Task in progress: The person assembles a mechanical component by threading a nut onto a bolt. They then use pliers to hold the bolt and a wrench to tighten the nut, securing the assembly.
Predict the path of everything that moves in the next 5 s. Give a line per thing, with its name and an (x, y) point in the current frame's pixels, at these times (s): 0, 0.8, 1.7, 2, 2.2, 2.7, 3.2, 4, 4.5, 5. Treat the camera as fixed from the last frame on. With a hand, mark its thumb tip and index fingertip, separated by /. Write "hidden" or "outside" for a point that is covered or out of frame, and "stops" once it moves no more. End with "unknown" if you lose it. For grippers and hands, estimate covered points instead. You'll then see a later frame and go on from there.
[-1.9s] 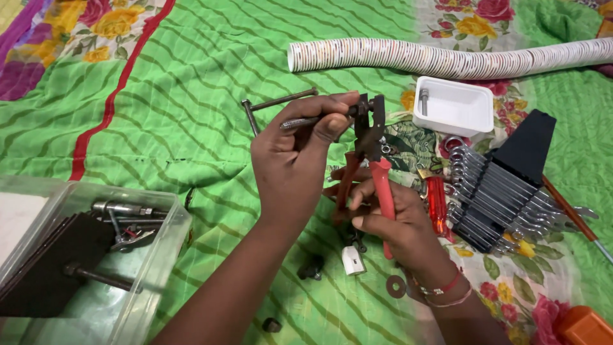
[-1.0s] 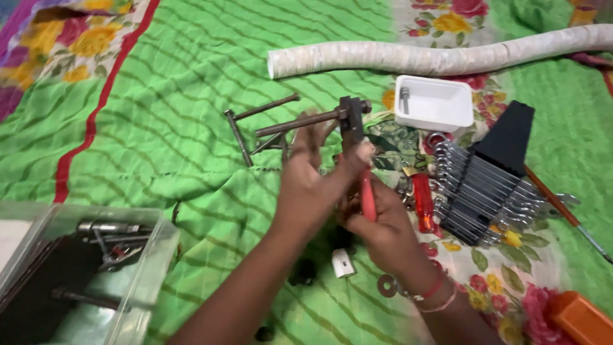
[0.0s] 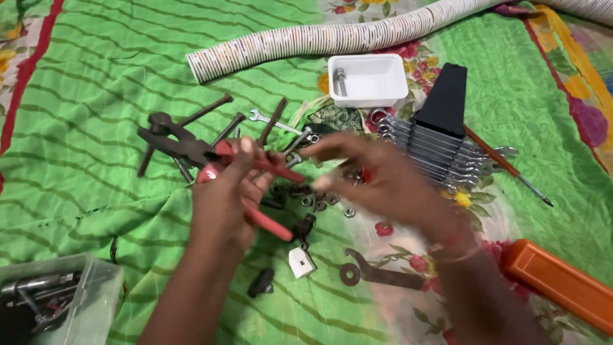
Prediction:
red-handled pliers: (213, 161) (235, 158) (237, 156) (239, 158) (239, 159) (238, 157) (245, 157) (241, 163) (241, 170) (244, 169)
long dark bolt with nut: (151, 147) (185, 114) (189, 114) (192, 112) (191, 114) (190, 111) (199, 109) (195, 114) (197, 118) (201, 119)
smaller silver combination wrench: hidden hidden hidden hidden hidden (487, 74) (329, 182) (312, 140) (290, 162) (284, 168)
left hand: (251, 148)/(248, 149) (266, 178)/(256, 155) (266, 176)/(260, 164) (265, 178)/(257, 161) (264, 180)/(256, 164) (265, 179)/(256, 158) (268, 178)/(264, 162) (267, 188)/(260, 168) (269, 204)/(266, 178) (273, 200)/(266, 174)
right hand: (320, 184)/(310, 153) (431, 138)/(426, 132) (385, 136)/(385, 132) (378, 139)/(384, 135) (384, 135)/(388, 135) (493, 86)/(471, 95) (337, 178)/(332, 169) (320, 154)/(321, 176) (295, 170)/(302, 190) (291, 176)/(299, 195)

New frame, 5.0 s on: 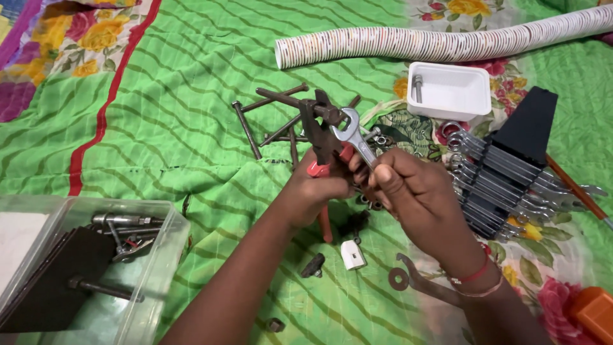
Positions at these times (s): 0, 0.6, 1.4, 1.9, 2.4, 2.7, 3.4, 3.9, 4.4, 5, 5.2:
red-handled pliers: (327, 156) (322, 156) (316, 149) (306, 143) (305, 148) (306, 149) (316, 156) (323, 160) (309, 147) (316, 152) (318, 152)
long dark bolt with nut: (298, 103) (288, 102) (281, 98) (265, 95) (273, 96) (276, 96) (283, 99) (298, 106) (270, 103) (276, 105) (279, 107)
smaller silver combination wrench: (371, 160) (398, 162) (402, 182) (367, 141) (349, 161) (350, 166) (355, 171) (418, 126) (369, 164) (343, 162) (351, 163)
left hand: (349, 190)/(346, 164) (339, 178)/(339, 163) (340, 175)/(336, 153) (332, 167)/(326, 146) (333, 177)/(329, 154) (332, 180)/(335, 155) (341, 178)/(345, 152) (342, 190)/(340, 172) (335, 172)/(332, 152) (341, 165)/(335, 156) (339, 167)/(336, 161)
right hand: (378, 168)/(378, 189) (408, 173)/(395, 184) (416, 217)/(400, 183) (383, 172)/(374, 133) (361, 182)/(356, 144) (362, 186)/(352, 149) (362, 189)/(347, 157) (440, 133)/(437, 127) (383, 170)/(368, 170) (358, 174)/(344, 170) (366, 172)/(351, 172)

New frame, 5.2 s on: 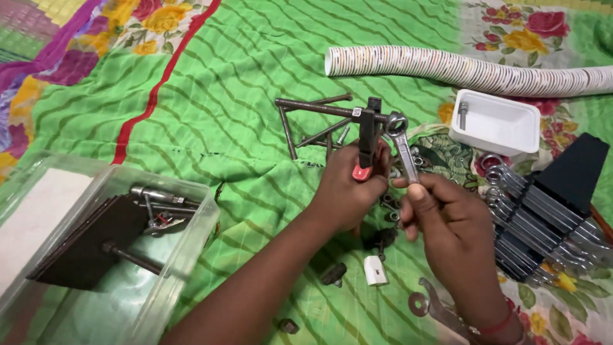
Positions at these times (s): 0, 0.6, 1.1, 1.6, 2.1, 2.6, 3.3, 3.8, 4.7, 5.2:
red-handled pliers: (365, 161) (381, 171) (382, 181) (367, 154) (365, 154) (378, 166) (395, 187) (411, 246) (402, 216) (392, 224)
long dark bolt with nut: (334, 111) (365, 111) (391, 125) (358, 100) (349, 101) (368, 107) (411, 156) (412, 216) (425, 152) (415, 168)
smaller silver combination wrench: (412, 177) (454, 171) (481, 162) (523, 139) (462, 186) stops
left hand: (383, 179)/(381, 172) (399, 202)/(400, 187) (381, 224)/(381, 212) (382, 188)/(381, 178) (380, 179)/(380, 169) (387, 195)/(388, 182) (393, 212)/(407, 195) (393, 264)/(390, 259) (394, 235)/(395, 230) (392, 238)/(379, 239)
right hand: (412, 188)/(396, 186) (457, 171)/(447, 159) (515, 180)/(494, 161) (512, 153)/(506, 153) (546, 162)/(532, 150) (498, 173)/(493, 169) (491, 170)/(481, 166) (478, 196)/(429, 192) (471, 166)/(453, 157) (582, 207)/(584, 197)

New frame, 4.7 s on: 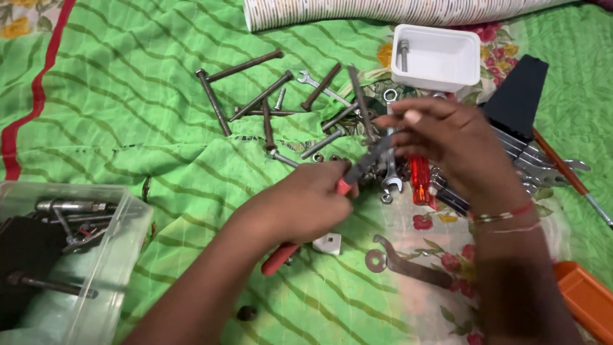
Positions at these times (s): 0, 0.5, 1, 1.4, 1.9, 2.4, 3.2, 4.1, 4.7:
red-handled pliers: (349, 180) (341, 190) (343, 186) (343, 186) (343, 187) (345, 187) (345, 186) (341, 151) (347, 160)
long dark bolt with nut: (363, 105) (358, 125) (359, 125) (359, 125) (359, 126) (358, 125) (358, 126) (341, 95) (342, 126)
larger silver combination wrench: hidden (500, 139) (500, 139) (511, 146) (508, 146) (512, 139) (480, 99) (427, 148) (414, 177)
thin orange-handled tool: (572, 178) (585, 180) (597, 181) outside outside stops
left hand: (341, 203)/(345, 196) (341, 205)/(330, 207) (345, 209)/(329, 209) (345, 209)/(329, 209) (346, 209)/(330, 209) (342, 205)/(327, 207) (340, 204)/(327, 205) (359, 175)/(363, 169) (357, 195)/(370, 182)
right hand: (414, 114)/(396, 106) (526, 139)/(527, 128) (593, 159)/(587, 163) (596, 167)/(592, 171) (553, 159)/(579, 182) (523, 157)/(580, 144) (487, 98)/(507, 79) (404, 137)/(383, 149) (407, 131)/(396, 167)

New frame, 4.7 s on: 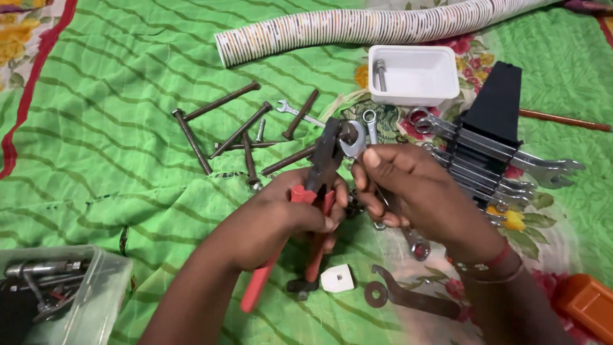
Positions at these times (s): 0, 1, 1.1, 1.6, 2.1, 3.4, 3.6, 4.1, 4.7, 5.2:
red-handled pliers: (313, 187) (316, 204) (316, 204) (317, 212) (315, 213) (279, 165) (276, 157) (281, 162) (277, 163) (287, 170)
long dark bolt with nut: (305, 153) (318, 163) (319, 164) (327, 163) (326, 172) (294, 101) (252, 116) (256, 122) (253, 120) (263, 125)
larger silver combination wrench: (386, 195) (399, 177) (399, 176) (390, 172) (392, 169) (474, 104) (367, 125) (349, 164) (348, 164) (352, 162)
left hand: (327, 222)/(340, 206) (325, 245)/(341, 227) (325, 246)/(343, 228) (323, 256)/(343, 237) (320, 261)/(344, 240) (302, 203)/(312, 174) (311, 181)/(312, 158) (316, 178)/(320, 159) (314, 179)/(315, 160) (322, 195)/(327, 175)
right hand: (370, 151)/(366, 187) (340, 171)/(380, 182) (338, 173)/(380, 178) (337, 184)/(383, 162) (339, 181)/(384, 151) (473, 132)/(427, 111) (387, 139)/(355, 157) (349, 179)/(344, 209) (352, 183)/(353, 223) (351, 180)/(348, 213)

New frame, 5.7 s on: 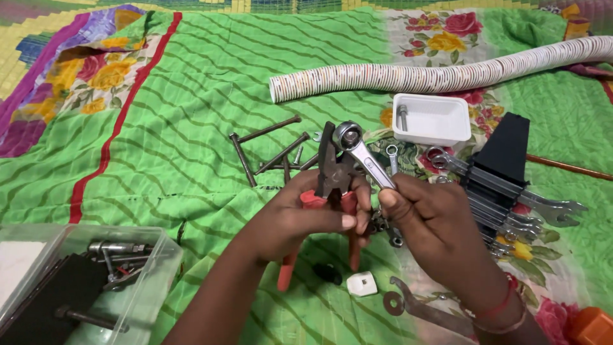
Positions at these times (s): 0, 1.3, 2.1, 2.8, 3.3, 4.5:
red-handled pliers: (329, 193) (329, 197) (332, 194) (327, 197) (328, 218) (334, 188)
long dark bolt with nut: (321, 156) (322, 180) (328, 145) (329, 148) (341, 206) (402, 180)
larger silver combination wrench: (388, 187) (409, 161) (385, 173) (383, 177) (418, 180) (414, 180)
left hand: (350, 220)/(363, 206) (322, 207)/(339, 172) (326, 205)/(341, 167) (326, 207)/(324, 186) (323, 224)/(331, 211) (316, 203)/(311, 190)
right hand: (382, 191)/(384, 210) (395, 169)/(387, 188) (381, 180)/(366, 197) (366, 193)/(360, 209) (376, 198)/(376, 196) (395, 178)/(399, 180)

